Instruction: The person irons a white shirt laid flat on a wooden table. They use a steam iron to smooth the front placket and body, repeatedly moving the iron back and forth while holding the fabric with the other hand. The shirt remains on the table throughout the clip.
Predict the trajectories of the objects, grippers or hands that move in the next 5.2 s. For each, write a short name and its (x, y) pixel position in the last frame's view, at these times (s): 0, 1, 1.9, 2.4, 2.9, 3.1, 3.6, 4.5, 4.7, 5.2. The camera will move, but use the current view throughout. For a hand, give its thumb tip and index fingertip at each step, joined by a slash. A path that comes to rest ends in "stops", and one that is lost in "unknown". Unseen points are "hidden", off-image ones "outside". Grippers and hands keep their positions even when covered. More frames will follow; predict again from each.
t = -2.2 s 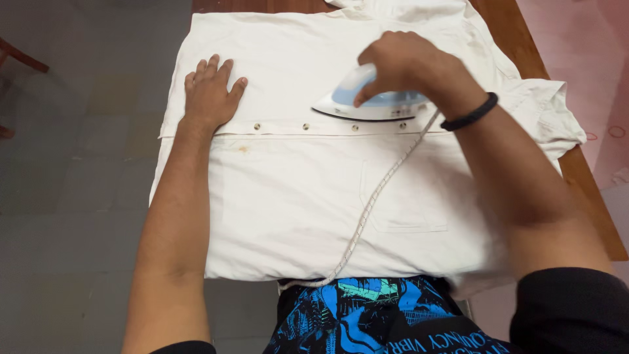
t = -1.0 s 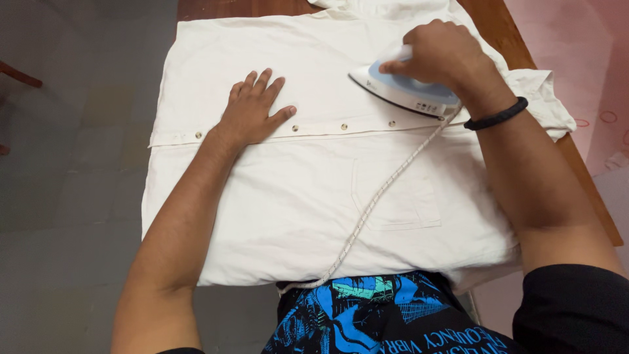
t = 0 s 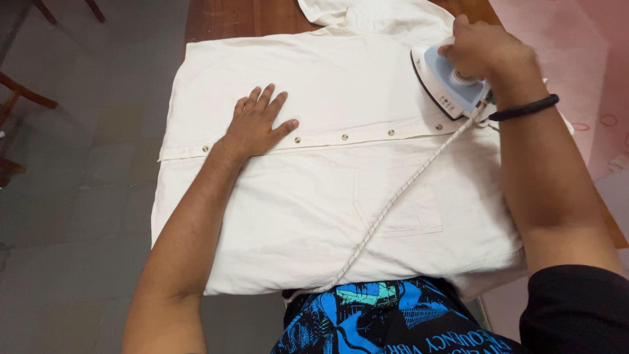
white and blue steam iron: (450, 81) (308, 96) (295, 104) (310, 96) (327, 92) (336, 91) (351, 90) (399, 84) (421, 80) (346, 141)
left hand: (295, 124)/(283, 94) (231, 69)/(223, 63) (240, 96)/(238, 82) (248, 99)/(237, 84) (249, 100)/(237, 84) (249, 99)/(237, 83) (250, 102)/(238, 86) (249, 103)/(238, 87) (247, 101)/(236, 85) (288, 120)/(279, 99)
right hand: (443, 49)/(463, 29) (291, 78)/(285, 60) (283, 84)/(263, 67) (303, 76)/(287, 56) (325, 72)/(305, 54) (333, 68)/(314, 51) (347, 69)/(334, 51) (400, 65)/(384, 45) (423, 62)/(407, 41) (340, 116)/(326, 92)

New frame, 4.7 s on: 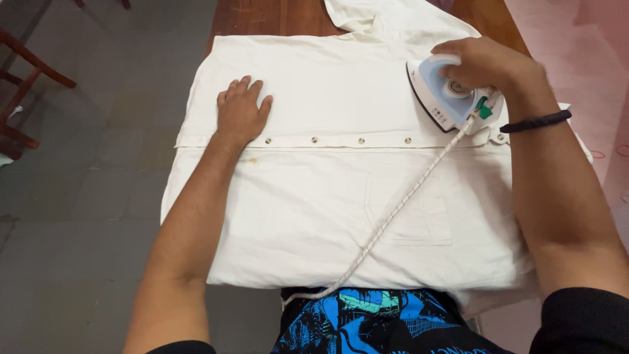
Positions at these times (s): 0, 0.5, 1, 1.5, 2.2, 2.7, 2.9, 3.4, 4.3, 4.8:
white and blue steam iron: (446, 92) (367, 148) (364, 168) (366, 183) (349, 174) (339, 177) (342, 174) (374, 179) (433, 177) (461, 182)
left hand: (269, 99)/(259, 83) (308, 122)/(301, 100) (309, 125)/(300, 101) (308, 125)/(298, 101) (289, 100)/(290, 92) (289, 108)/(294, 101) (299, 125)/(295, 111) (304, 134)/(291, 111) stops
right hand: (451, 74)/(435, 52) (364, 123)/(351, 97) (362, 141)/(354, 133) (361, 155)/(360, 148) (343, 165)/(317, 146) (328, 171)/(305, 153) (327, 171)/(315, 147) (364, 170)/(346, 149) (427, 168)/(408, 142) (465, 174)/(442, 143)

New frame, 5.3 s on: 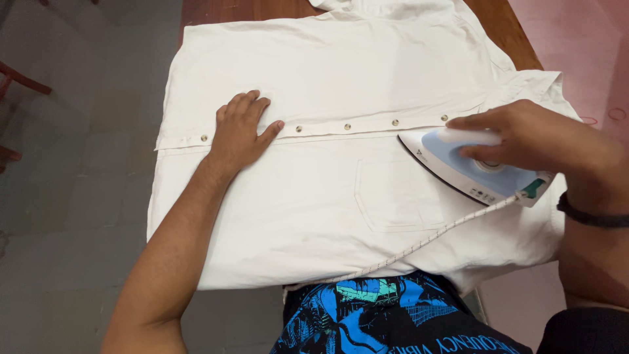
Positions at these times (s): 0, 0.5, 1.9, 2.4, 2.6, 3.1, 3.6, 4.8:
white and blue steam iron: (474, 166) (494, 171) (296, 168) (296, 170) (299, 171) (312, 171) (337, 169) (415, 165)
left hand: (280, 126)/(265, 103) (254, 115)/(239, 92) (249, 121)/(228, 98) (249, 122)/(228, 99) (248, 122)/(228, 99) (245, 123)/(225, 100) (247, 125)/(228, 103) (247, 130)/(225, 106)
right hand: (473, 158)/(455, 126) (482, 162)/(468, 131) (279, 166)/(257, 148) (279, 168)/(255, 151) (284, 166)/(261, 147) (298, 169)/(276, 149) (326, 166)/(305, 145) (401, 161)/(381, 134)

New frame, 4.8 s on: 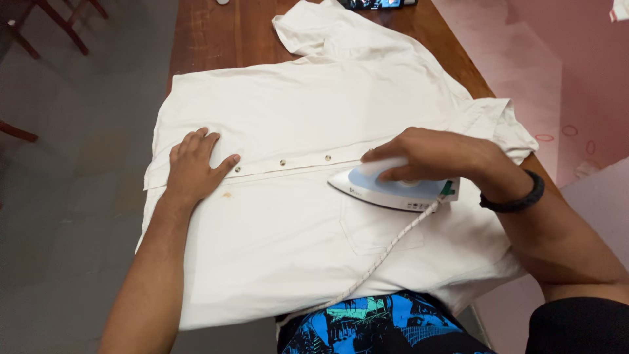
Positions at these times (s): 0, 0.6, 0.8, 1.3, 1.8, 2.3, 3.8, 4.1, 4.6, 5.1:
white and blue steam iron: (395, 185) (413, 185) (421, 186) (448, 189) (344, 197) (294, 210) (378, 200) (394, 202) (425, 199) (435, 202)
right hand: (382, 181)/(363, 158) (405, 184)/(386, 161) (414, 186)/(393, 163) (431, 183)/(422, 157) (332, 194)/(311, 171) (281, 210)/(266, 192) (364, 200)/(345, 174) (382, 205)/(362, 180) (410, 194)/(400, 167) (421, 201)/(410, 167)

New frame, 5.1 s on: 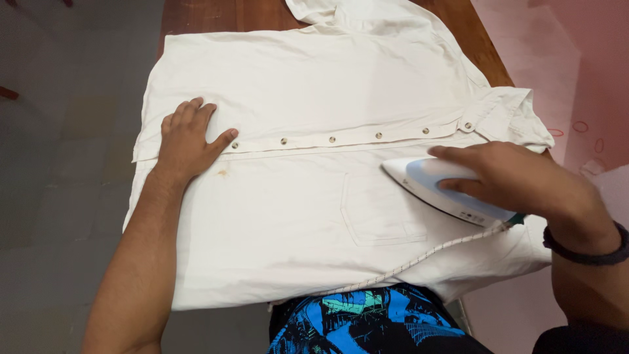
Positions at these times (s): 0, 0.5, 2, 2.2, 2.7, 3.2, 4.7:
white and blue steam iron: (452, 191) (413, 199) (413, 199) (413, 199) (413, 199) (404, 200) (353, 109)
left hand: (235, 134)/(211, 108) (254, 155)/(249, 130) (186, 145)/(196, 136) (180, 142)/(194, 137) (177, 146)/(188, 141) (248, 135)/(236, 103) (312, 135)/(296, 89)
right hand: (440, 191)/(431, 152) (424, 141)/(422, 113) (471, 123)/(469, 122) (474, 119)/(472, 115) (475, 141)/(470, 129) (396, 199)/(386, 168) (341, 119)/(353, 74)

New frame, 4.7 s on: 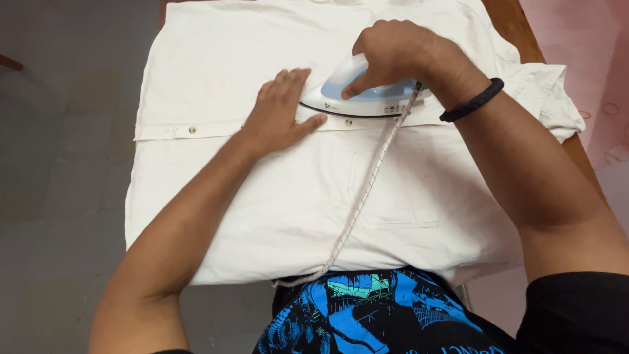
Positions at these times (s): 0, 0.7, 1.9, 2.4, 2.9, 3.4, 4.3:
white and blue steam iron: (364, 92) (380, 84) (406, 78) (408, 78) (409, 79) (411, 75) (406, 82)
left hand: (321, 119)/(305, 70) (326, 121)/(303, 77) (324, 123)/(302, 81) stops
right hand: (352, 101)/(364, 54) (364, 91)/(383, 46) (390, 84)/(418, 56) (392, 85)/(416, 49) (394, 87)/(416, 51) (394, 83)/(421, 50) (391, 91)/(409, 44)

